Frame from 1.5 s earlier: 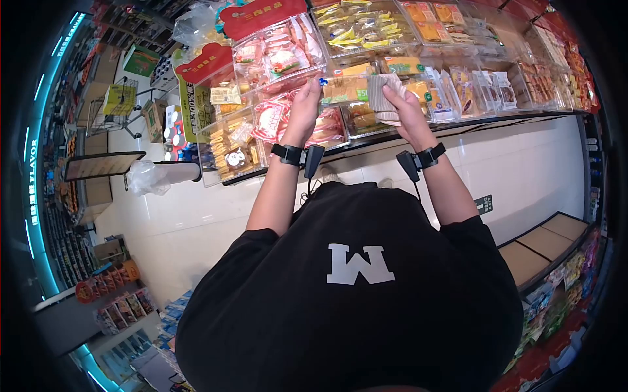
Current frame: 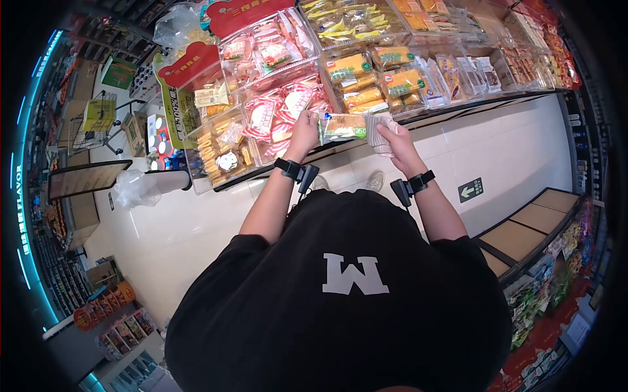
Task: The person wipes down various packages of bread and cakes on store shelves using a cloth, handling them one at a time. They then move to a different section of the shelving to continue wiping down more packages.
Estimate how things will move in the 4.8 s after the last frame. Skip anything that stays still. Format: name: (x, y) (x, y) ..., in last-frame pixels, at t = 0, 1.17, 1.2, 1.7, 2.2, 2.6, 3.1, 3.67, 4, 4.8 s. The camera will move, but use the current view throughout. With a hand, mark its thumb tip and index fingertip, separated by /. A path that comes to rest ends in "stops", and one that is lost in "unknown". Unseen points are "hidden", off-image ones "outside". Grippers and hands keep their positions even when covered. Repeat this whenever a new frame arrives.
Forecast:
grey striped cloth: (380, 131) (364, 146) (365, 145) (391, 140) (372, 94) (370, 99) (308, 92) (304, 98) (273, 107) (276, 104)
yellow and green bread package: (343, 126) (331, 138) (333, 137) (362, 124) (353, 93) stops
pink and white striped cake package: (299, 101) (299, 101) (299, 101) (299, 101) (299, 101) (299, 101) (299, 101) (292, 103) (280, 109) (279, 106)
left hand: (315, 113)/(315, 119) (312, 124)/(312, 124) (315, 123)/(314, 123) (349, 126)/(348, 113) (356, 105)/(348, 95) (352, 102)/(347, 93) (287, 121)/(292, 123) (281, 107)/(269, 108) (279, 108)/(279, 99) (260, 98)/(272, 96)
right hand: (379, 126)/(375, 121) (365, 141)/(366, 138) (367, 141)/(368, 138) (390, 131)/(392, 128) (367, 93)/(370, 90) (368, 102)/(369, 91) (303, 91)/(303, 86) (297, 95)/(297, 94) (275, 111)/(269, 95) (290, 105)/(270, 92)

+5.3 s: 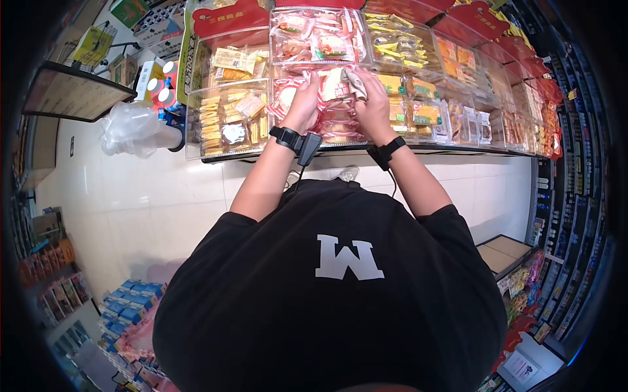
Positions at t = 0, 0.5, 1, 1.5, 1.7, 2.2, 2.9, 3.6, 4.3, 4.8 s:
grey striped cloth: (356, 84) (338, 108) (358, 76) (353, 108) (366, 88) (366, 72) (335, 88) (358, 79) (372, 112) (354, 103)
pink and white striped cake package: (334, 84) (340, 81) (339, 74) (327, 80) (317, 77) (335, 82) (321, 80) (317, 72) (341, 106) (343, 92)
left hand: (315, 71)/(332, 75) (310, 73)/(329, 75) (313, 61)/(333, 61) (316, 79)/(321, 74) (308, 77)/(311, 69) (341, 90)/(337, 70) (318, 80)/(327, 76) (318, 75)/(315, 64) (332, 105)/(317, 98) (330, 90)/(317, 86)
right hand: (361, 96)/(355, 73) (353, 112)/(337, 98) (334, 81)/(356, 64) (346, 90)/(338, 81) (367, 79)/(362, 75) (364, 81)/(365, 62) (345, 99)/(336, 76) (349, 87)/(351, 74) (362, 106)/(362, 98) (353, 109)/(354, 96)

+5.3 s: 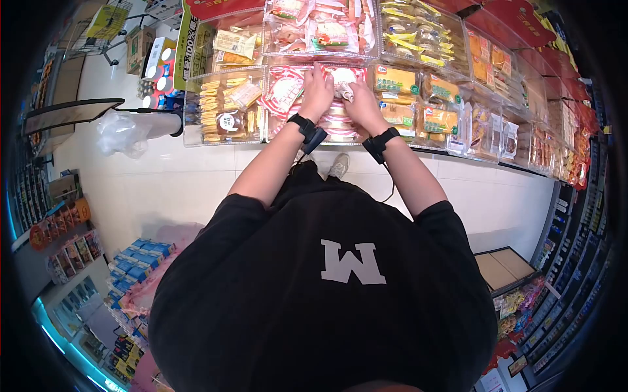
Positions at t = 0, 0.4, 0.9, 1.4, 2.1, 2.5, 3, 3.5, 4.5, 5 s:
grey striped cloth: (345, 91) (314, 82) (287, 80) (310, 42) (290, 64) (305, 70) (310, 54) (321, 90) (328, 75) (308, 94)
pink and white striped cake package: (284, 91) (284, 91) (269, 92) (256, 61) (268, 71) (273, 65) (273, 59) (300, 63) (306, 83) (297, 73)
left hand: (331, 77)/(316, 65) (260, 101)/(252, 96) (261, 94)/(255, 90) (251, 70)/(248, 56) (270, 68)/(274, 58) (258, 60)/(272, 54) (261, 53)/(265, 46) (277, 62)/(283, 57) (313, 91)/(313, 73) (292, 75)/(300, 69)
right hand: (346, 98)/(348, 86) (312, 90)/(314, 76) (280, 81)/(280, 78) (297, 41)/(301, 35) (299, 72)/(284, 50) (303, 81)/(293, 62) (303, 64)/(309, 41) (318, 66)/(314, 54) (328, 87)/(317, 65) (318, 109)/(299, 90)

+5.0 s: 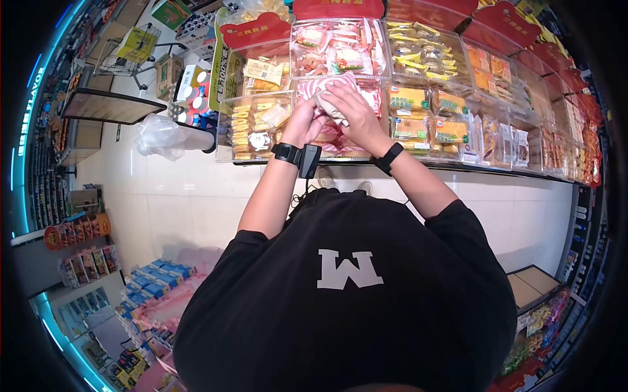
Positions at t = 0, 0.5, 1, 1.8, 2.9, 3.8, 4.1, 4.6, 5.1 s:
grey striped cloth: (332, 104) (332, 115) (368, 99) (327, 108) (360, 66) (296, 64) (312, 56) (331, 50) (317, 61)
pink and white striped cake package: (322, 88) (332, 85) (352, 103) (304, 101) (313, 96) stops
clear triangular sandwich package: (346, 61) (346, 61) (346, 61) (346, 61) (342, 55) (294, 78) (294, 66) (305, 59) (312, 65)
left hand: (317, 92)/(324, 88) (320, 85)/(331, 83) (339, 93)/(341, 86) (296, 102)/(297, 102) (339, 60)/(329, 63) (285, 64)/(298, 64) (280, 52)/(301, 53) (309, 69)/(311, 53) (308, 79)/(316, 54)
right hand: (341, 118)/(325, 99) (346, 124)/(327, 113) (349, 101)/(360, 86) (318, 115)/(321, 106) (350, 61)/(353, 58) (311, 74)/(298, 51) (316, 64)/(308, 42) (326, 57)/(326, 37) (330, 67)/(314, 50)

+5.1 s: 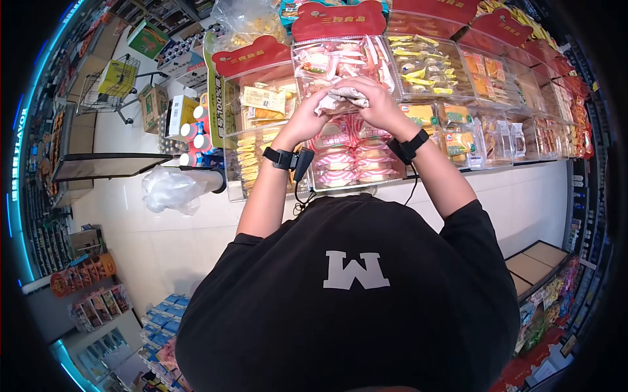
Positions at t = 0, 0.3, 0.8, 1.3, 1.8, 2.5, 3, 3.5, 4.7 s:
grey striped cloth: (342, 98) (368, 91) (364, 88) (353, 97) (356, 86) (376, 102) (385, 94) (363, 94) (379, 86)
clear triangular sandwich package: (334, 100) (339, 104) (324, 93) (329, 89) (338, 100) (352, 112) (348, 107) (347, 107) (370, 72)
left hand: (329, 115)/(334, 86) (333, 113)/(338, 75) (284, 77)/(334, 74) (320, 81)/(334, 76) (350, 110)/(341, 74) (341, 126)/(356, 100) (330, 104)/(332, 94) (345, 101)/(342, 87) (368, 72)/(365, 60)
right hand: (355, 103)/(340, 87) (359, 88)/(355, 78) (351, 93)/(356, 77) (367, 108)/(345, 91) (366, 96)/(353, 75) (370, 99)/(370, 87) (370, 101)/(375, 85) (369, 106)/(357, 88) (370, 89)/(381, 83)

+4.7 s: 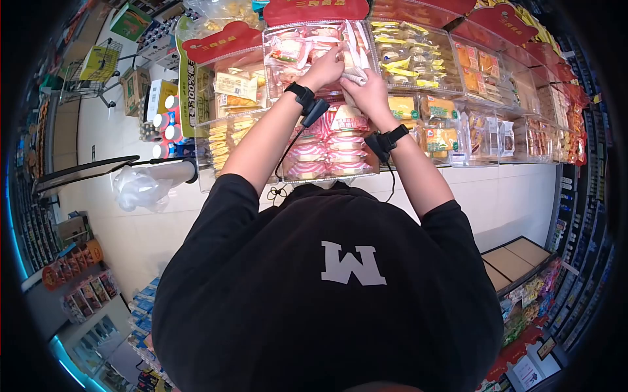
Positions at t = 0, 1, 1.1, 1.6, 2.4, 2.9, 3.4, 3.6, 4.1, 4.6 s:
grey striped cloth: (353, 77) (352, 70) (353, 69) (350, 77) (350, 101) (342, 92) (328, 90) (329, 88) (344, 72) (317, 78)
clear triangular sandwich package: hidden hidden hidden hidden (328, 75) (328, 75) (318, 71) (319, 70) (322, 57) (302, 91)
left hand: (343, 61)/(342, 47) (349, 60)/(339, 53) (351, 61)/(342, 59) (353, 64)/(340, 64) (342, 53)/(340, 62) (277, 75)/(279, 73) (289, 86)/(291, 82) (300, 84)/(305, 79) (303, 74)/(297, 63) (301, 92)/(305, 80)
right hand: (342, 81)/(357, 74) (345, 84)/(360, 78) (346, 84)/(357, 78) (345, 87)/(355, 78) (346, 107)/(353, 92) (334, 98)/(343, 82) (317, 86)/(333, 81) (318, 86)/(337, 83) (340, 70)/(349, 61) (307, 85)/(316, 67)

